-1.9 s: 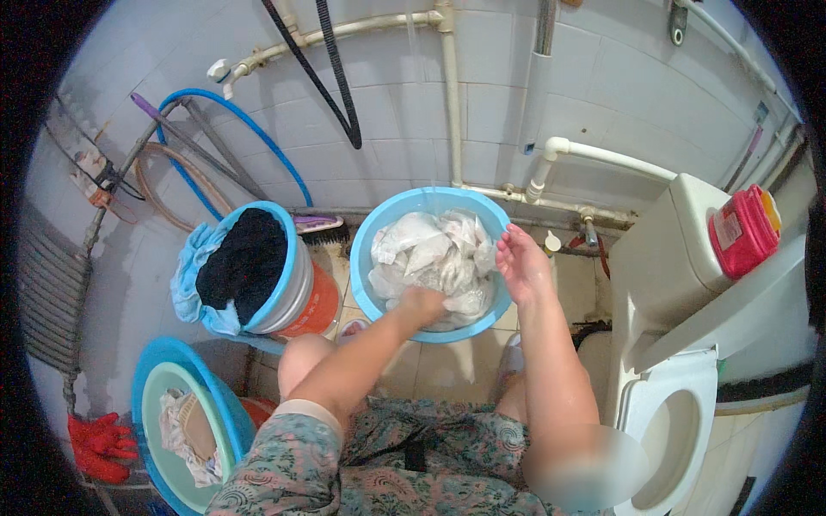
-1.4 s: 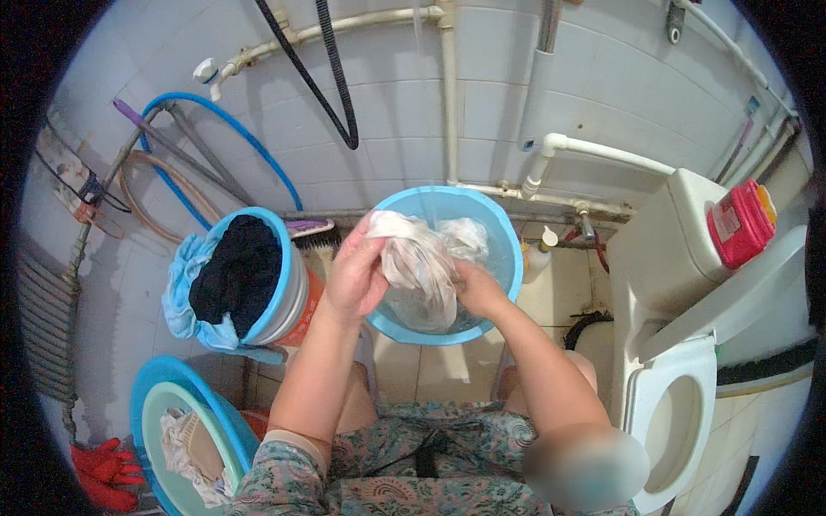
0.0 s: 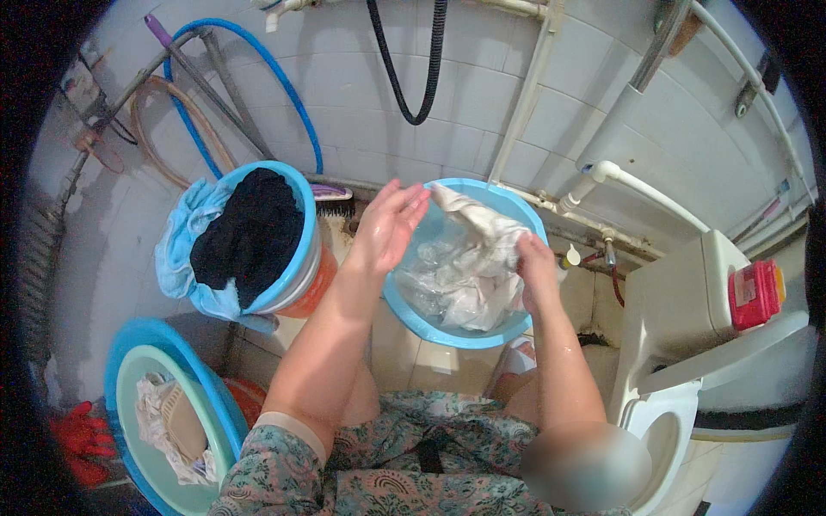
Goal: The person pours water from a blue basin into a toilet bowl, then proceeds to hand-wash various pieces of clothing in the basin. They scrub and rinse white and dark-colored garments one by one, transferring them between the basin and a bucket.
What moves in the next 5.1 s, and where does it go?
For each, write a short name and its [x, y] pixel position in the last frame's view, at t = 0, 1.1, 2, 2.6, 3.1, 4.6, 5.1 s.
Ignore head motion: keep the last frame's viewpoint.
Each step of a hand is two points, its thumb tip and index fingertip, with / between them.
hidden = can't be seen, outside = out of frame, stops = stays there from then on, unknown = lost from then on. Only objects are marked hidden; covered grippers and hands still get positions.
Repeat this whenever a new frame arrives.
white patterned garment: [478, 258] [503, 266] [471, 262] [532, 144] [457, 252] [467, 165] [470, 264]
left hand: [404, 187]/[411, 180] [450, 272]/[440, 255] [462, 313]/[467, 284] outside [454, 234]/[445, 214] [434, 66]/[446, 67] [424, 280]/[430, 261]
right hand: [520, 237]/[510, 234] [581, 237]/[582, 223] [485, 287]/[480, 271] [546, 253]/[547, 242] [550, 254]/[548, 246] [514, 221]/[520, 214] [477, 298]/[477, 269]

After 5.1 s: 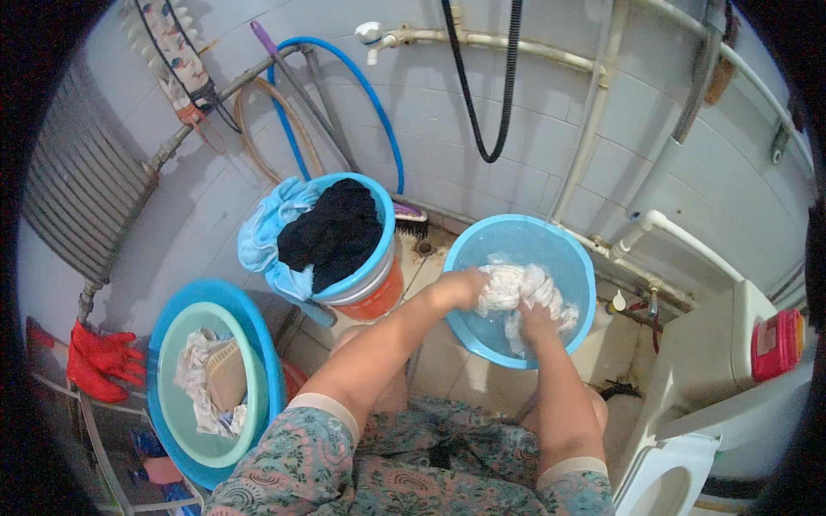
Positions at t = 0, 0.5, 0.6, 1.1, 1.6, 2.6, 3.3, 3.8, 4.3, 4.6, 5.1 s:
white patterned garment: [521, 294] [549, 282] [564, 268] [530, 256] [561, 280] [545, 297] [530, 295] [513, 279] [537, 280] [524, 293] [534, 303]
left hand: [478, 300]/[487, 285] [494, 321]/[495, 256] [525, 315]/[513, 248] [496, 227]/[515, 222] [530, 287]/[528, 257] [514, 248]/[539, 256] [516, 251]/[532, 251] [483, 231]/[498, 230] [514, 236]/[531, 251] [525, 258]/[536, 253] [529, 272]/[532, 268]
right hand: [523, 327]/[527, 301] [580, 266]/[585, 244] [589, 264]/[596, 233] [576, 268]/[557, 260] [603, 267]/[588, 247] [580, 279]/[555, 262] [558, 286]/[546, 270] [538, 294]/[524, 274] [567, 273]/[561, 265] [542, 287]/[542, 279] [552, 276]/[536, 271]

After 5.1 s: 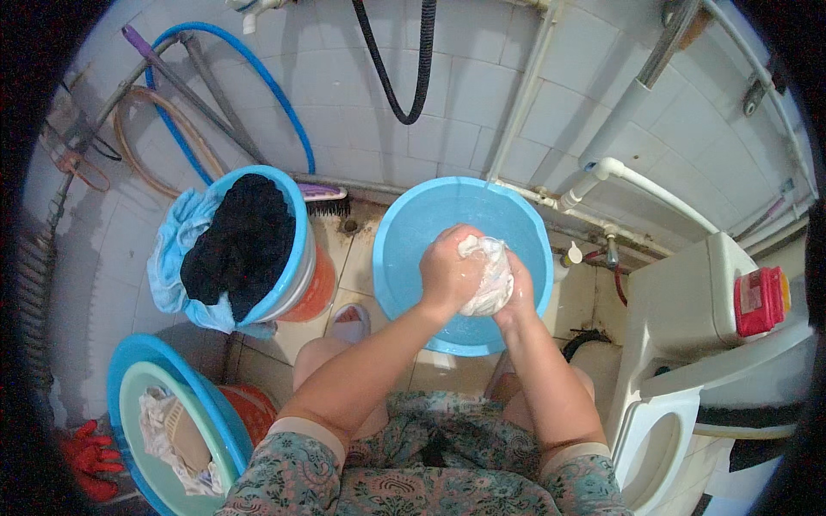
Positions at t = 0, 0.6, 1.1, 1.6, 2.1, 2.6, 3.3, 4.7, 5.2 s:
white patterned garment: [487, 275] [385, 245] [171, 371] [173, 403] [177, 431] stops
black lace garment: [232, 250] [232, 250] [232, 250] [232, 250] [232, 250] [232, 250] [232, 250] [175, 88] [462, 201]
left hand: [478, 249]/[481, 243] [333, 209]/[338, 195] [119, 380]/[109, 370] [315, 330]/[310, 310] [442, 290]/[447, 282] [431, 282]/[435, 274] [318, 202]/[322, 195] unknown
right hand: [505, 246]/[485, 242] [503, 238]/[490, 221] [454, 258]/[446, 252] [454, 250]/[450, 235] unknown

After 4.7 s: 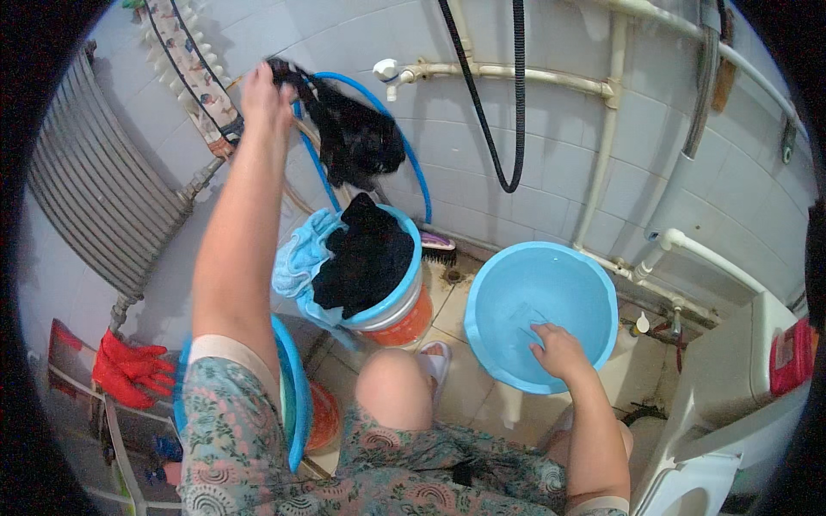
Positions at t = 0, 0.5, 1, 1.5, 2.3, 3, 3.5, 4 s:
black lace garment: [348, 132] [527, 238] [541, 317] [539, 346] [535, 300] [529, 304] [522, 310] [532, 303]
left hand: [270, 61]/[278, 61] [463, 69]/[476, 75] [511, 317]/[507, 289] [536, 313]/[536, 302] [527, 287]/[544, 294] [514, 338]/[518, 332] [513, 274]/[544, 294] [525, 288]/[542, 292]
right hand: [535, 346]/[536, 327] [545, 307]/[551, 290] [549, 327]/[566, 301] [553, 353]/[558, 345] [518, 307]/[538, 309] [536, 342]/[556, 317] [502, 329]/[508, 329] [511, 310]/[520, 322]

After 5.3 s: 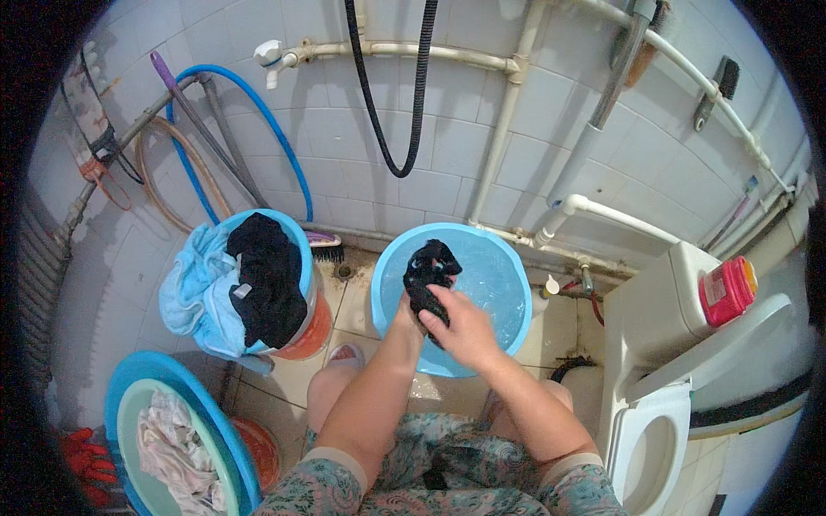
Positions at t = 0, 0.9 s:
black lace garment: [430, 279] [446, 308]
left hand: [419, 261]/[440, 264] [428, 305]/[418, 302]
right hand: [427, 314]/[434, 286] [459, 312]/[478, 299]

